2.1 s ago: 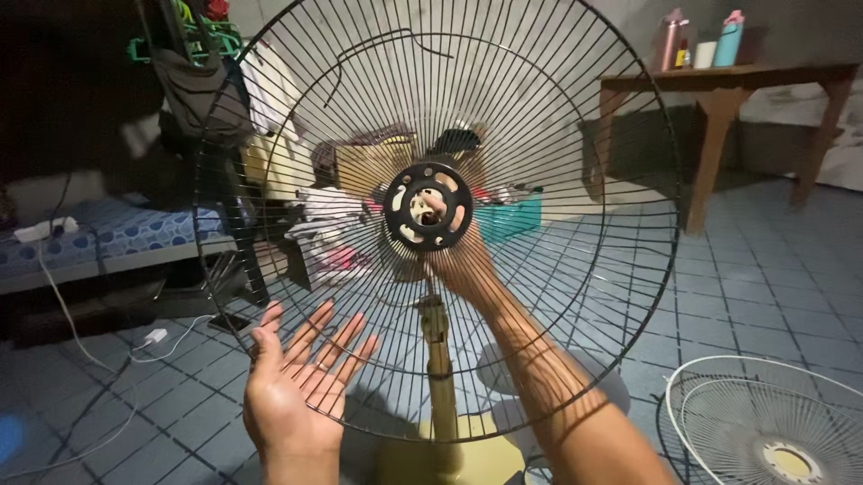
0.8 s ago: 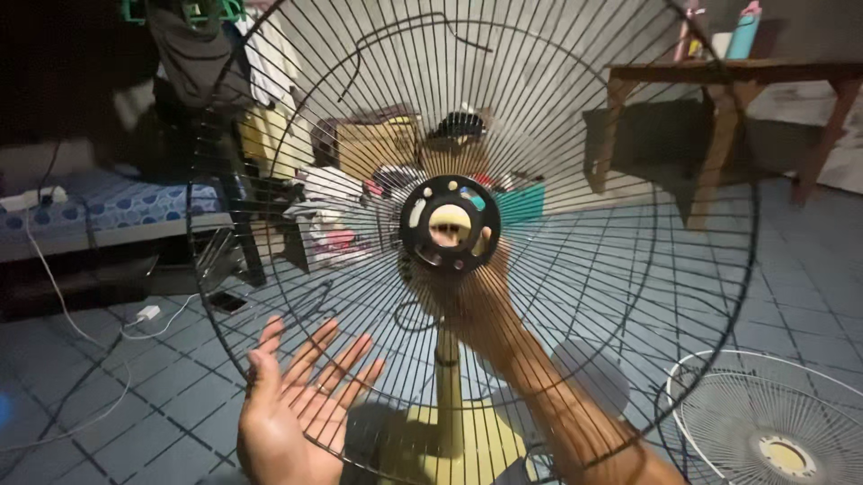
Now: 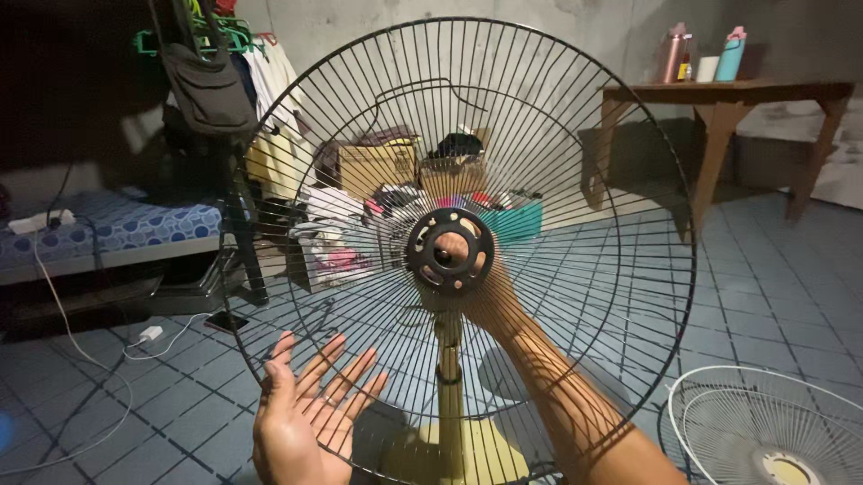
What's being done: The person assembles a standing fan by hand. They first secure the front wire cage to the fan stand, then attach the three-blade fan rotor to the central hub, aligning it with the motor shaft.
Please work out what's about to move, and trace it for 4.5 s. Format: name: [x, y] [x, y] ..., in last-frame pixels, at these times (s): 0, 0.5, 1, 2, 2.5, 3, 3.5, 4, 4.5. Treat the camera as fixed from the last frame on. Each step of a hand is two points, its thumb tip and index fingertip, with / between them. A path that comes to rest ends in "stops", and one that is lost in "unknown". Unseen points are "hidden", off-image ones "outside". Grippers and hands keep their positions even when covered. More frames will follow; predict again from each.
black wire fan cage: [450, 249] [446, 252] [442, 248] [440, 253] [432, 262] [433, 256] stops
left hand: [257, 354]/[294, 333] [265, 358]/[298, 338] [275, 356]/[303, 334] [273, 367]/[295, 339] [257, 372]/[279, 341] [261, 347]/[284, 322] [263, 346]/[286, 321] [266, 326]/[289, 310] [262, 323]/[290, 308]
right hand: [439, 254]/[439, 237] [464, 291]/[467, 255] [538, 389]/[530, 317] [556, 361]/[554, 332] [544, 381]/[545, 348] [537, 372]/[541, 342] [536, 378]/[542, 346] stops

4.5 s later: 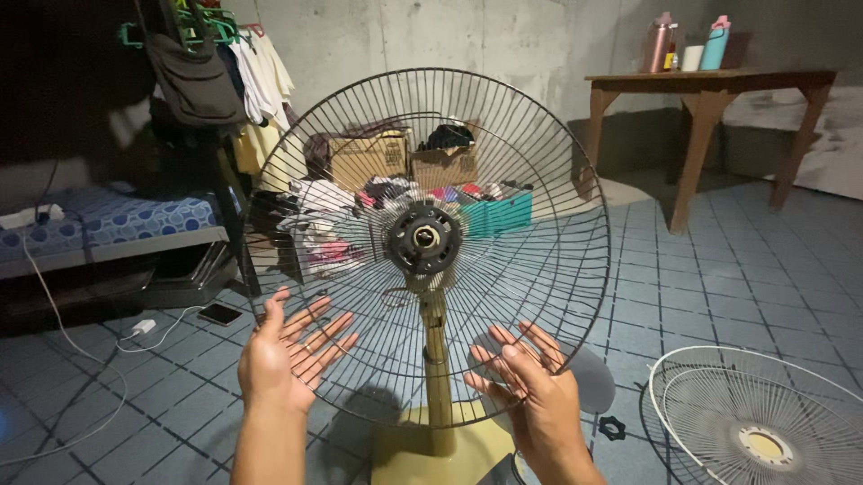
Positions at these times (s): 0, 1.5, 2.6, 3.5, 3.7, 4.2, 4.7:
left hand: [266, 302]/[291, 290] [279, 311]/[306, 303] [244, 271]/[263, 259] [254, 258]/[269, 245] stops
right hand: [514, 348]/[521, 325] [505, 345]/[503, 331] [572, 258]/[575, 240] [578, 246]/[577, 225] stops

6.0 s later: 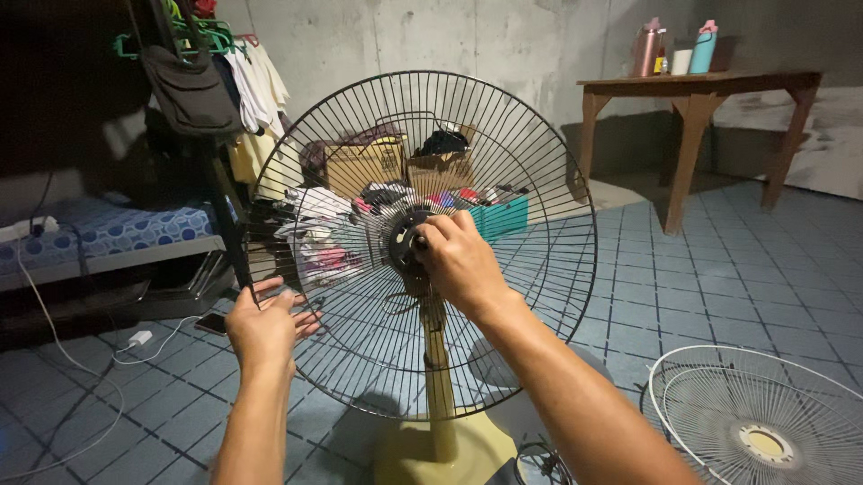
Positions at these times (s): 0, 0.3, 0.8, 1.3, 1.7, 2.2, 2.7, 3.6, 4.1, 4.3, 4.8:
left hand: [290, 293]/[281, 281] [291, 288]/[268, 274] [366, 285]/[342, 241] [408, 291]/[398, 235] [402, 284]/[397, 234] [427, 293]/[397, 234] [431, 299]/[400, 236] [429, 293]/[404, 235] [431, 290]/[404, 235] [436, 297]/[402, 242] [453, 323]/[424, 263]
right hand: [425, 254]/[418, 231] [432, 255]/[422, 230] [428, 251]/[422, 230] [423, 248]/[423, 232] [424, 250]/[425, 234] [429, 253]/[425, 232] [428, 254]/[427, 230] [427, 254]/[426, 232] [427, 255]/[426, 233] [430, 259]/[427, 234] [464, 297]/[469, 269]

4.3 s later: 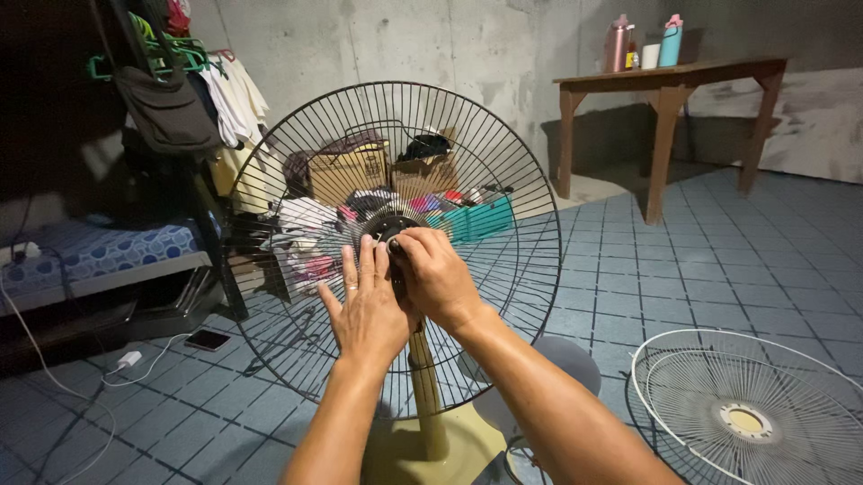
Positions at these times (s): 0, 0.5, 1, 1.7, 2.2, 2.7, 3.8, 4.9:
black wire fan cage: [395, 247] [415, 262] stops
black plastic lock nut: hidden [605, 408] [605, 408] [605, 408] [605, 408] [595, 415] [593, 404] [464, 326]
left hand: [414, 299]/[377, 246] [430, 323]/[397, 266] [545, 433]/[533, 366] [587, 484]/[577, 424] [587, 467]/[578, 422] [586, 468]/[573, 423] [576, 423]/[568, 400] [457, 331]/[451, 308]
right hand: [403, 261]/[399, 237] [437, 297]/[440, 269] [550, 406]/[556, 381] [593, 468]/[589, 437] [594, 462]/[589, 434] [589, 446]/[590, 423] [585, 435]/[593, 406] [463, 351]/[473, 305]

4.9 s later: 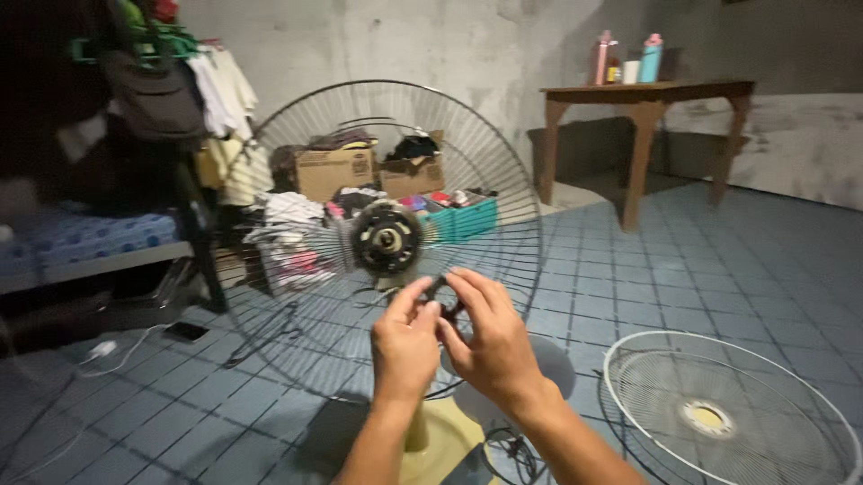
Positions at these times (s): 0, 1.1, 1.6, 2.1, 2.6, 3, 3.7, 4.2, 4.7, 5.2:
black plastic lock nut: [442, 296] [395, 227] stops
left hand: [435, 306]/[429, 283] [385, 234]/[377, 214] [390, 233]/[386, 212] [389, 235]/[384, 218] [379, 237]/[375, 219] [387, 241]/[383, 219] [393, 246]/[383, 221] [381, 227]/[386, 226] [382, 225]/[386, 233] [382, 224]/[379, 218]
right hand: [441, 324]/[453, 276] [396, 252]/[406, 206] [402, 249]/[408, 205] [404, 250]/[407, 205] [403, 255]/[415, 225] [405, 256]/[417, 232] [406, 244]/[413, 209] [411, 227]/[412, 204] [412, 228]/[415, 208] [402, 250]/[414, 206]

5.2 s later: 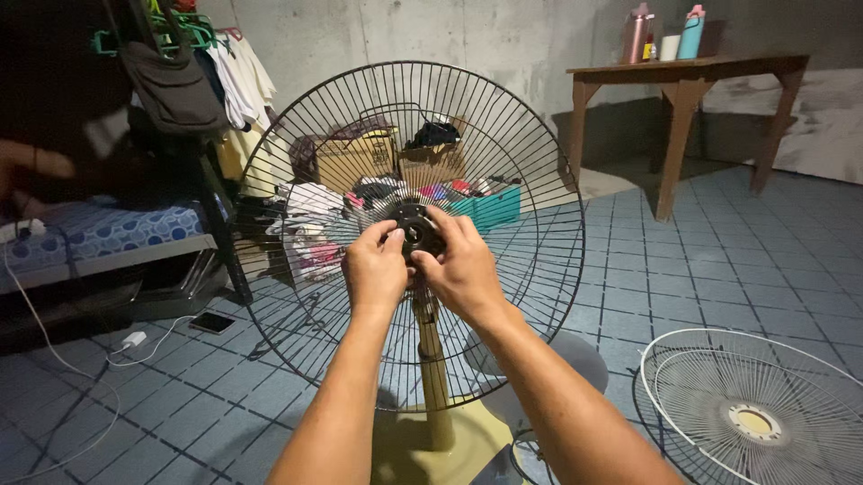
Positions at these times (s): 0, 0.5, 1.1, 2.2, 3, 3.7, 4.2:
left hand: [399, 230]/[398, 223] [403, 234]/[401, 232] [406, 241]/[403, 241] [404, 244]/[395, 220] [409, 255]/[388, 226] [412, 261]/[392, 227] [413, 262]/[383, 231]
right hand: [419, 257]/[431, 212] [420, 257]/[428, 213] [432, 251]/[415, 209] [421, 259]/[435, 233] [433, 255]/[446, 225] [442, 258]/[445, 227] [438, 259]/[438, 204]

